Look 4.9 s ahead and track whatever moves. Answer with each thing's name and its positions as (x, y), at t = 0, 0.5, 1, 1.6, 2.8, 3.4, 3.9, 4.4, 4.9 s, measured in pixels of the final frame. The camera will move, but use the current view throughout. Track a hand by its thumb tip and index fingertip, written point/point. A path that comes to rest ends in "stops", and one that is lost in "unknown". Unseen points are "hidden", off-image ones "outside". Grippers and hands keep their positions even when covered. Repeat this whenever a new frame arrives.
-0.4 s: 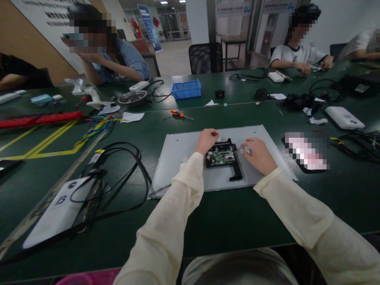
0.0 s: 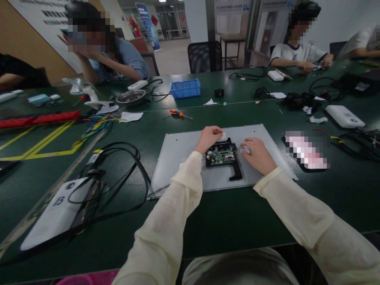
small white tape piece: (242, 150) (242, 150) (242, 150) (243, 150) (243, 151) (237, 151) (237, 153) (238, 155) (238, 157)
left hand: (223, 134)/(223, 134) (222, 138)/(224, 137) (222, 140)/(224, 138) (222, 139)/(223, 141) (226, 141)/(229, 142) (228, 156)/(239, 153) (228, 159)/(239, 159) (224, 159)/(237, 155) (204, 155)/(212, 151)
right hand: (243, 150)/(240, 146) (243, 151)/(240, 147) (244, 152)/(240, 147) (248, 151)/(245, 146) (248, 152)/(245, 151) (241, 154)/(239, 155) (239, 157)/(238, 157) (239, 154)/(238, 154) (240, 151)/(237, 150)

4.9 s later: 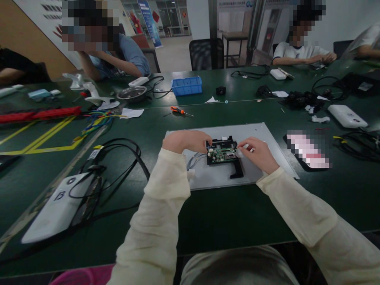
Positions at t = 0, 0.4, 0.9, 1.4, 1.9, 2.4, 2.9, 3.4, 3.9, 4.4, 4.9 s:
left hand: (205, 152)/(213, 149) (209, 151)/(213, 150) (207, 148)/(211, 147) (199, 157)/(201, 160) (192, 156)/(193, 155) (191, 156)/(192, 154) (194, 158)/(195, 158) (195, 163)/(195, 160) (192, 161)/(194, 161) stops
right hand: (242, 148)/(238, 148) (208, 177)/(202, 171) (198, 171)/(197, 175) (207, 168)/(206, 170) (203, 175)/(196, 174) (200, 185)/(195, 173) (198, 189)/(193, 174) (198, 189)/(194, 175) (197, 192)/(193, 177) (198, 190)/(195, 178) (199, 189)/(196, 179)

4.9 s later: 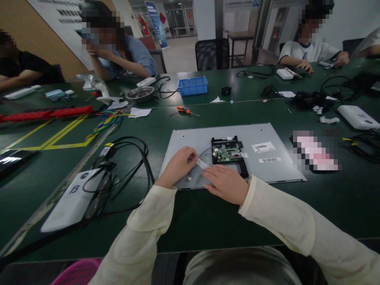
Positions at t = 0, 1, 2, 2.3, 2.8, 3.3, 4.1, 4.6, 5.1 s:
long white tape strip: (201, 164) hidden (189, 145) (193, 156) (191, 148) (191, 148) (191, 148) hidden hidden
small white tape piece: (230, 138) (230, 138) (230, 138) (230, 138) (230, 138) (229, 137) (221, 131) stops
small white tape piece: (245, 155) (245, 155) (246, 153) (252, 151) hidden hidden hidden hidden (252, 147)
left hand: (195, 158)/(197, 159) (211, 171)/(213, 164) (197, 156)/(198, 157) (199, 154)/(198, 154) (223, 134)/(226, 132) (230, 138)/(230, 137) (219, 131)/(221, 130) (216, 127)/(219, 130) unknown
right hand: (205, 186)/(202, 177) (248, 150)/(244, 145) (246, 158)/(242, 150) (255, 150)/(254, 147) (245, 149)/(240, 144) (237, 161)/(229, 154) (238, 161)/(229, 154) (246, 150)/(239, 145) (252, 149)/(249, 142)

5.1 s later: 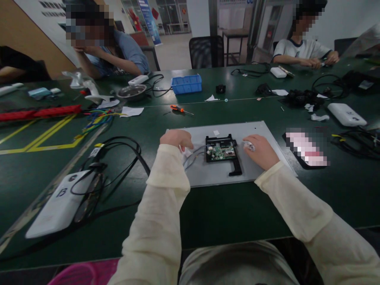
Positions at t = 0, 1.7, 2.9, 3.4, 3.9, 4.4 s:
right hand: (246, 147)/(243, 141) (250, 148)/(246, 145) (229, 162)/(220, 155) stops

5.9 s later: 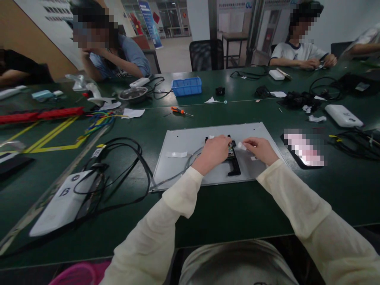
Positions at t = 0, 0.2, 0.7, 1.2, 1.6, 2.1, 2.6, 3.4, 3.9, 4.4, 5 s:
long white tape strip: (177, 154) (177, 154) (177, 154) (177, 154) (177, 154) (180, 154) (181, 155) (182, 154) (191, 164) stops
small white tape piece: (240, 146) (239, 149) (235, 148) (234, 149) hidden hidden hidden hidden hidden (235, 154) (235, 154)
left hand: (227, 145)/(231, 145) (226, 153)/(233, 145) (232, 159)/(237, 153) (234, 159)/(237, 154) (234, 160)/(236, 155) (187, 143)/(187, 136) (175, 154)/(173, 149) (171, 150)/(173, 148) (183, 154)/(185, 150) (185, 156)/(188, 153) (188, 161)/(190, 163)
right hand: (244, 144)/(242, 145) (241, 146)/(238, 148) (237, 151)/(234, 147) (237, 150)/(233, 148) (238, 149)/(233, 146) (235, 151)/(228, 148) (231, 156)/(224, 153) (230, 158)/(222, 156) (220, 167)/(210, 162) (199, 189)/(194, 177) (199, 186)/(193, 176)

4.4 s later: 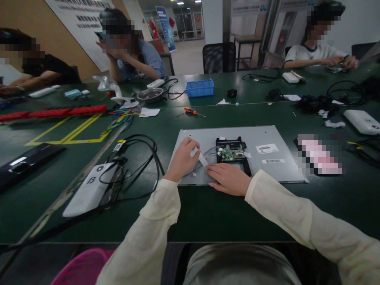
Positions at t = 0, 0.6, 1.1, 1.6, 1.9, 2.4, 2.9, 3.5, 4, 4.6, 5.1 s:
long white tape strip: (202, 159) (203, 161) (203, 160) (203, 160) (202, 161) (203, 163) (203, 163) (205, 163) (203, 159) (197, 151) (193, 146)
small white tape piece: (248, 154) (248, 154) (248, 154) (248, 154) (248, 154) (248, 154) (248, 154) (248, 154) (248, 154) (248, 152) (256, 150)
left hand: (198, 153)/(201, 150) (201, 158)/(202, 160) (201, 158)/(203, 158) (200, 158)/(202, 159) (199, 158)/(201, 159) (200, 159)/(202, 159) (203, 163)/(203, 159) (200, 160)/(202, 159) (200, 159)/(202, 158) (209, 168)/(210, 165) (197, 155)/(197, 156)
right hand: (210, 185)/(205, 174) (210, 183)/(205, 173) (210, 182)/(205, 171) (209, 185)/(203, 171) (209, 184)/(202, 172) (210, 183)/(204, 174) (210, 185)/(205, 176) (211, 184)/(206, 176) (221, 173)/(216, 172) (249, 156)/(246, 150) (257, 150)/(256, 148)

